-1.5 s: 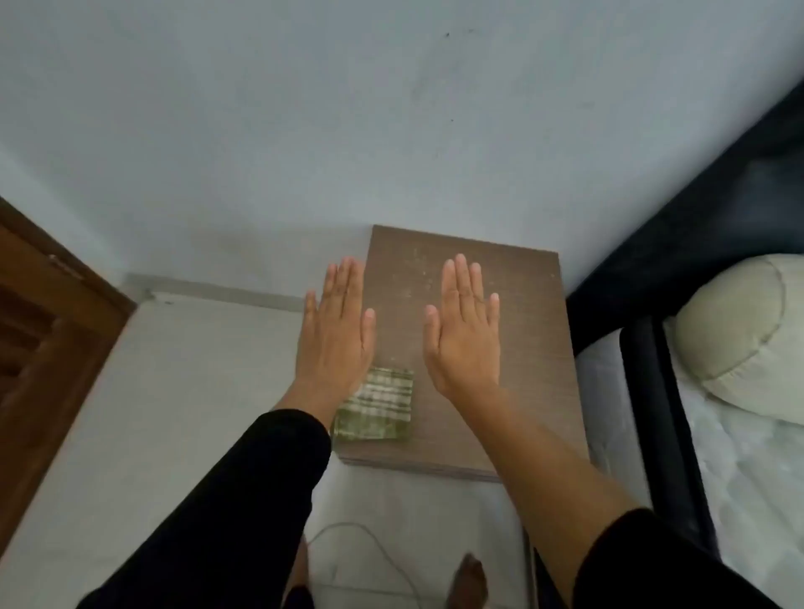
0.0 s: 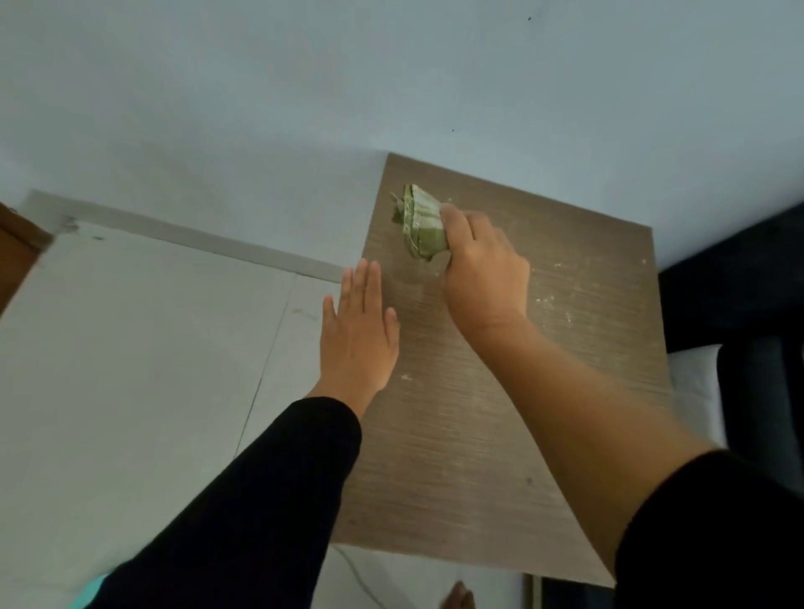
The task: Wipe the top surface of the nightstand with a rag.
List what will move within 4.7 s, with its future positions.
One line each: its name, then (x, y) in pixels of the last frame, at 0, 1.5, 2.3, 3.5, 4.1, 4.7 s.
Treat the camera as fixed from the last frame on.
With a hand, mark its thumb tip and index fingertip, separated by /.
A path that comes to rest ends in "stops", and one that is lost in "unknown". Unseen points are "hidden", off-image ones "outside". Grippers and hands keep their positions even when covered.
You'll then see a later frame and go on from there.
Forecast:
green checked rag: (423, 224) (399, 168) (363, 327) (434, 372) (460, 170) (445, 171)
left hand: (387, 305)/(370, 261) (383, 246)/(366, 222) (295, 306)/(336, 307) (369, 258)/(405, 286) (412, 252)/(413, 231) (414, 250)/(413, 231)
right hand: (459, 256)/(451, 224) (394, 180)/(391, 172) (354, 339)/(352, 321) (419, 378)/(429, 376) (483, 184)/(465, 159) (456, 191)/(437, 151)

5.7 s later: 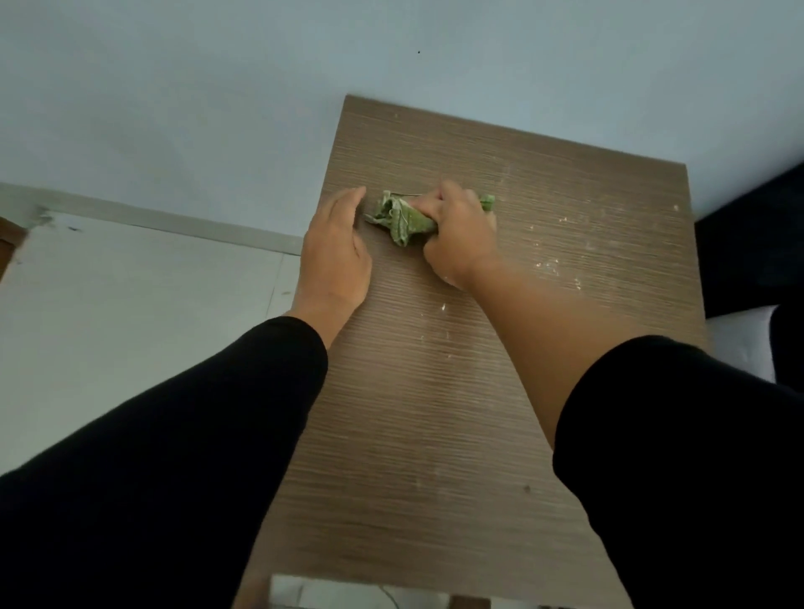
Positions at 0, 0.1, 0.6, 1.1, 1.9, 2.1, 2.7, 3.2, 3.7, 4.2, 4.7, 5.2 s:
green checked rag: (415, 217) (414, 239) (406, 373) (375, 560) (478, 354) (509, 227) (504, 127) (499, 132) (486, 202) (479, 331) (469, 503) outside
left hand: (343, 226)/(355, 185) (336, 249)/(351, 205) (330, 333)/(356, 282) (338, 397)/(361, 342) (403, 316)/(415, 255) (438, 262)/(438, 225) (441, 209)/(441, 175) (444, 203)/(442, 166) (427, 208)/(436, 169) (418, 283)/(426, 250) (433, 371)/(427, 318) (468, 423)/(460, 361)
right hand: (437, 234)/(401, 194) (435, 261)/(400, 218) (424, 398)/(387, 353) (398, 592)/(342, 550) (520, 363)/(471, 344) (551, 246)/(507, 204) (536, 143)/(508, 102) (517, 152)/(490, 119) (507, 221)/(479, 190) (499, 355)/(464, 317) (497, 533)/(447, 486) outside

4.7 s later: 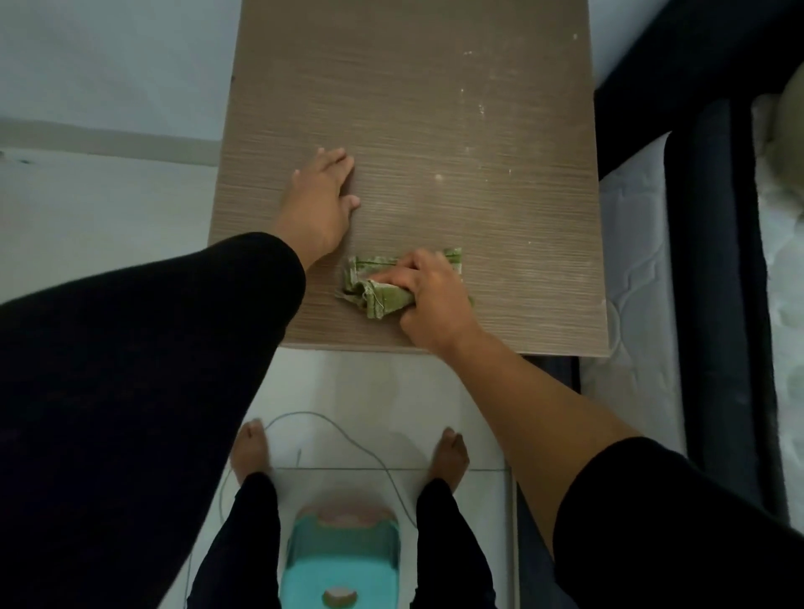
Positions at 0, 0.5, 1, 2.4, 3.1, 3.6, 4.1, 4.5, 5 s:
green checked rag: (388, 284) (401, 361) (461, 109) (461, 4) (454, 145) (451, 266) (448, 355) (489, 260) (550, 53)
left hand: (352, 188)/(344, 145) (384, 224)/(375, 178) (404, 132)/(403, 84) (409, 56)/(410, 30) (390, 117)/(401, 86) (414, 181)/(411, 147) (438, 232)/(432, 191) (436, 198)/(432, 163) (484, 129)/(474, 94)
right hand: (411, 304)/(370, 274) (428, 379)/(390, 357) (487, 133)/(456, 99) (478, 29)/(453, 22) (472, 168)/(450, 141) (473, 290)/(442, 258) (472, 377)/(432, 345) (520, 290)/(480, 275) (579, 74)/(549, 41)

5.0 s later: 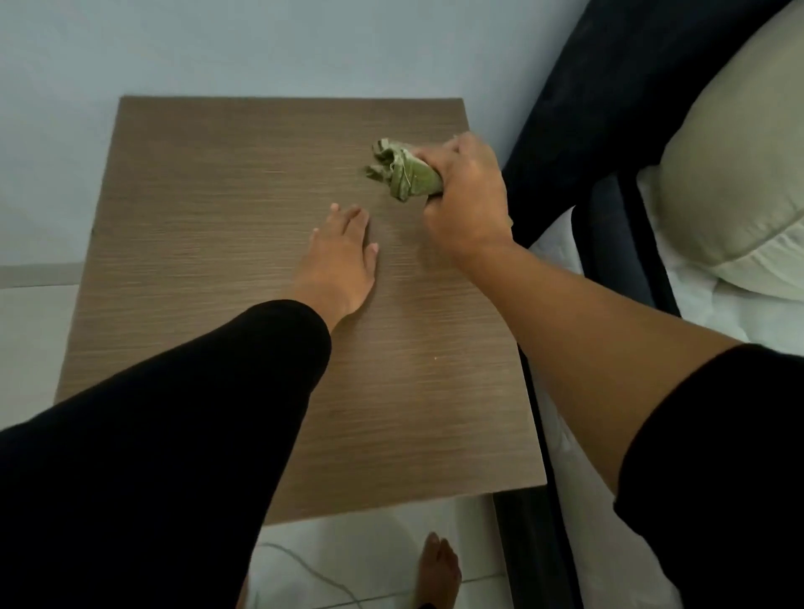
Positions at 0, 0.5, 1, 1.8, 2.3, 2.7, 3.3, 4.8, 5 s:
green checked rag: (407, 171) (396, 100) (408, 110) (428, 171) (434, 228) (440, 304) (460, 421) (492, 401) (500, 442)
left hand: (371, 239)/(359, 205) (365, 187)/(357, 156) (362, 189)/(355, 157) (361, 188)/(355, 160) (368, 228)/(363, 196) (377, 281)/(372, 245) (373, 379)/(362, 329) (426, 378)/(423, 332) (430, 416)/(430, 367)
right hand: (440, 186)/(404, 159) (429, 117)/(402, 88) (383, 135)/(381, 107) (405, 200)/(412, 174) (413, 262)/(414, 229) (418, 345)/(415, 300) (433, 461)/(420, 405) (510, 430)/(495, 380) (525, 475)/(505, 425)

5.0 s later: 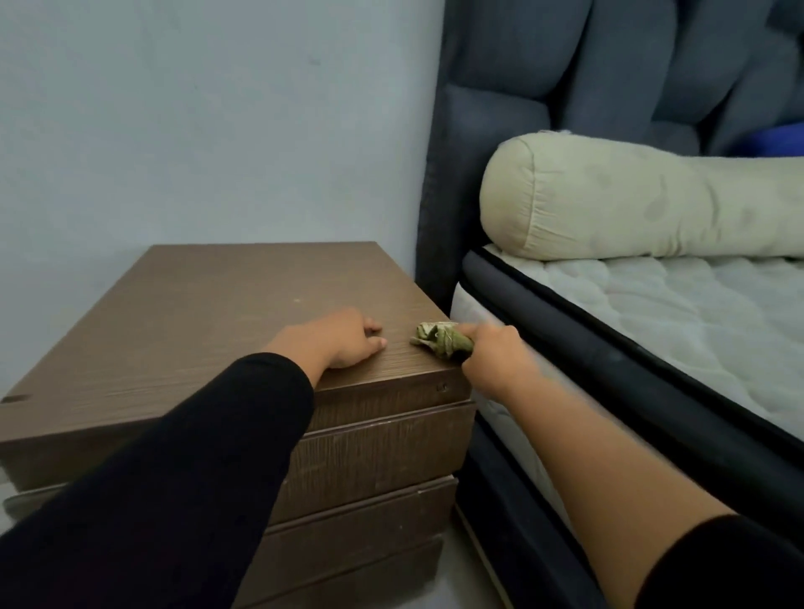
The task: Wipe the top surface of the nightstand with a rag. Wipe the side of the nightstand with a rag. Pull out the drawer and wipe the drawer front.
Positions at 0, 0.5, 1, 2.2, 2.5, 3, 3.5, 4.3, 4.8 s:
green checked rag: (443, 339) (499, 364) (434, 361) (48, 507) (75, 504) (164, 481) (292, 451) (470, 412) (482, 417)
brown wooden drawer: (301, 472) (301, 472) (301, 472) (301, 472) (301, 472) (301, 472) (301, 472) (301, 472) (268, 488)
left hand: (385, 338)/(379, 322) (371, 377)/(378, 361) (242, 382)/(280, 361) outside outside (49, 510)/(66, 482) (191, 471)/(207, 442) (354, 432)/(363, 406) (375, 422)/(382, 408)
right hand: (470, 354)/(444, 332) (520, 404)/(494, 352) (424, 406)/(449, 349) (74, 572)/(31, 505) (87, 531)/(39, 472) (172, 505)/(139, 454) (308, 470)/(270, 422) (486, 452)/(496, 399) (485, 448)/(471, 391)

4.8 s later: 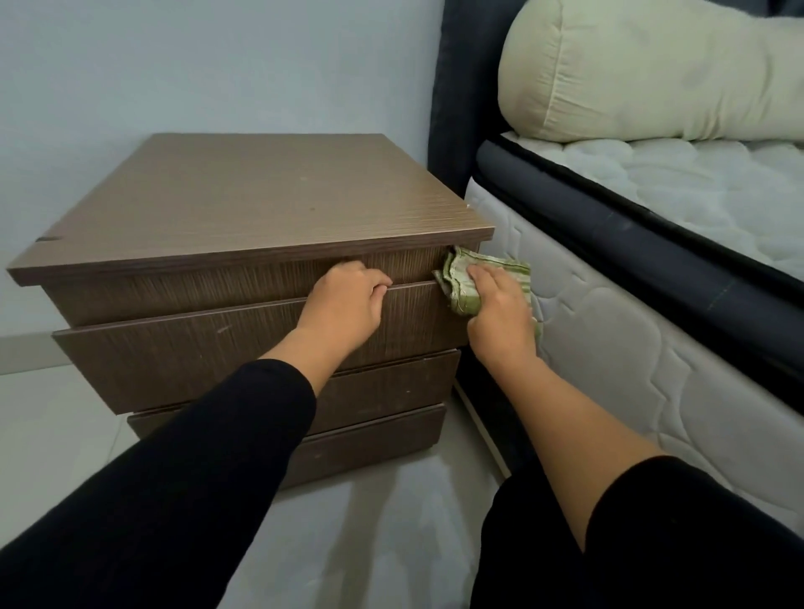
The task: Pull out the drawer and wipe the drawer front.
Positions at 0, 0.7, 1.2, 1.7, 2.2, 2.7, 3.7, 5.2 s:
green checked rag: (484, 284) (454, 308) (325, 327) (147, 350) (143, 397) (110, 402) (134, 331) (235, 319)
brown wooden drawer: (286, 339) (288, 359) (298, 357) (283, 360) (283, 362) (283, 362) (303, 339) (303, 339)
left hand: (381, 282)/(388, 274) (276, 305)/(293, 285) (121, 325)/(139, 309) (1, 326)/(60, 316) (1, 363)/(47, 350) (38, 370)/(48, 347) (64, 354)/(61, 330) (139, 337)/(132, 327)
right hand: (485, 311)/(475, 261) (442, 326)/(435, 271) (309, 347)/(298, 282) (130, 372)/(101, 303) (132, 422)/(116, 415) (102, 401)/(78, 396) (122, 385)/(124, 373) (224, 346)/(216, 344)

